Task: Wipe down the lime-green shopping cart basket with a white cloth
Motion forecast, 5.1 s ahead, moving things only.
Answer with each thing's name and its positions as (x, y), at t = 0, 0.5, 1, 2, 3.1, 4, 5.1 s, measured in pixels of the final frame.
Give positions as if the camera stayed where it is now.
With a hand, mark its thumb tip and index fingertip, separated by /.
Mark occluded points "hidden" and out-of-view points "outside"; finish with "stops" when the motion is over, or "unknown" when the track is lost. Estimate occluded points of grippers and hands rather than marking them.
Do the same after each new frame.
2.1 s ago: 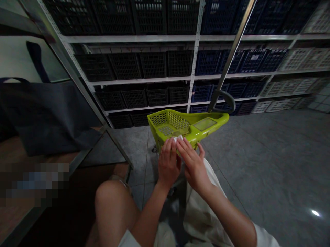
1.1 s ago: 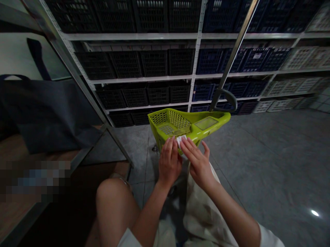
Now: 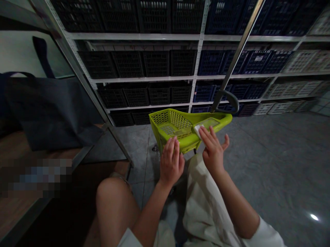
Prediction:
white cloth: (199, 129) (200, 129) (194, 131) (186, 135) (182, 139) (180, 137) (196, 131)
right hand: (206, 150)/(196, 130) (204, 153)/(195, 130) (200, 154)/(191, 131) (195, 156)/(186, 135) (195, 160)/(182, 140) (192, 158)/(181, 138) (206, 152)/(195, 132)

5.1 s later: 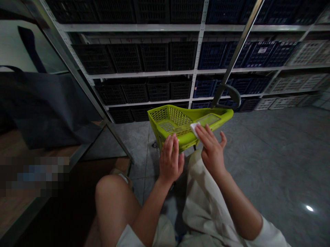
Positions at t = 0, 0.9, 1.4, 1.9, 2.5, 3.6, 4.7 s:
white cloth: (195, 127) (181, 136) (180, 135) (181, 134) (179, 136) (202, 126) (187, 134)
right hand: (205, 149)/(194, 128) (195, 156)/(183, 137) (186, 154)/(179, 137) (197, 150)/(184, 133) (183, 157)/(176, 139) (206, 150)/(200, 125) (201, 153)/(190, 132)

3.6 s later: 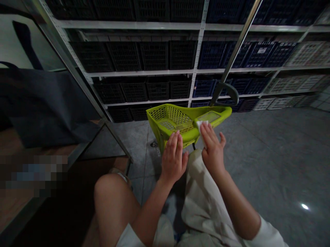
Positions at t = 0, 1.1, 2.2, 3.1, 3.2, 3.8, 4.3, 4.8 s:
white cloth: (202, 125) (187, 133) (202, 122) (204, 122) (195, 125) (185, 133) (184, 133) (191, 129)
right hand: (206, 149)/(200, 124) (201, 153)/(190, 132) (205, 145)/(199, 123) (208, 145)/(201, 122) (203, 149)/(195, 126) (199, 154)/(188, 132) (199, 151)/(188, 131) (203, 150)/(192, 128)

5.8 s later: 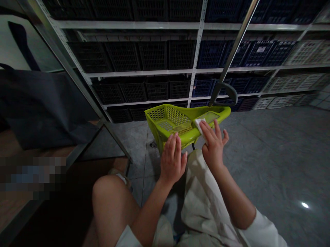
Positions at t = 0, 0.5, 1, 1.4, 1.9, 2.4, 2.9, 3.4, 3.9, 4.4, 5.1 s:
white cloth: (200, 123) (198, 124) (189, 128) (198, 123) (191, 128) (209, 119) (201, 126) (215, 121) (212, 124) (211, 126) (190, 129)
lime-green shopping cart: (180, 125) (180, 125) (181, 125) (181, 124) (180, 125) (181, 125) (188, 126) (188, 129) (186, 133) (184, 132) (181, 131)
left hand: (186, 153)/(180, 137) (186, 153)/(181, 137) (186, 152)/(180, 137) (186, 153)/(180, 137) (186, 153)/(180, 137) (183, 152)/(181, 136) (186, 147)/(180, 129) (200, 150)/(190, 132) (190, 154)/(186, 134) (187, 153)/(182, 135) (184, 150)/(180, 133)
right hand: (205, 147)/(197, 124) (203, 148)/(195, 126) (198, 150)/(189, 128) (202, 147)/(195, 125) (201, 148)/(192, 128) (214, 136)/(210, 117) (203, 143)/(198, 125) (218, 138)/(213, 119) (218, 136)/(211, 120) (214, 139)/(209, 122) (203, 147)/(194, 127)

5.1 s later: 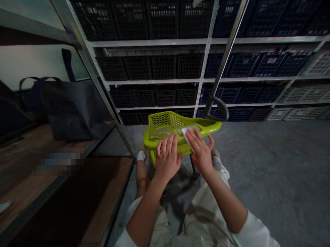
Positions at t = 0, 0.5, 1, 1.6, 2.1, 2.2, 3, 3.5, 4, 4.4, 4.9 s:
white cloth: (186, 132) (189, 131) (205, 129) (181, 135) (184, 134) (201, 131) (198, 131) (179, 129) (182, 137) (185, 135) (186, 134)
right hand: (197, 150)/(188, 131) (197, 150)/(189, 131) (206, 145)/(202, 125) (193, 153)/(184, 133) (195, 152)/(187, 131) (202, 148)/(198, 127) (201, 146)/(196, 127) (187, 148)/(179, 130) (192, 149)/(183, 131) (194, 149)/(188, 130) (195, 148)/(188, 129)

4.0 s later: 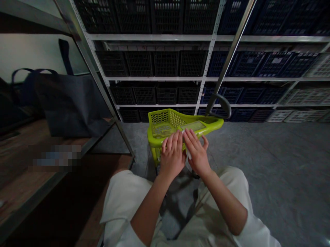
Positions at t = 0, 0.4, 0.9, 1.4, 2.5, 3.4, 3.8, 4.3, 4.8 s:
white cloth: (186, 138) (188, 136) (189, 135) (202, 133) (207, 130) (205, 131) (210, 129) (206, 130) (199, 133)
right hand: (195, 150)/(186, 131) (198, 150)/(192, 130) (198, 149)/(191, 130) (205, 145)/(200, 126) (207, 144)/(203, 124) (205, 144)/(203, 124) (208, 143)/(206, 122) (206, 144)/(205, 123) (202, 146)/(199, 125)

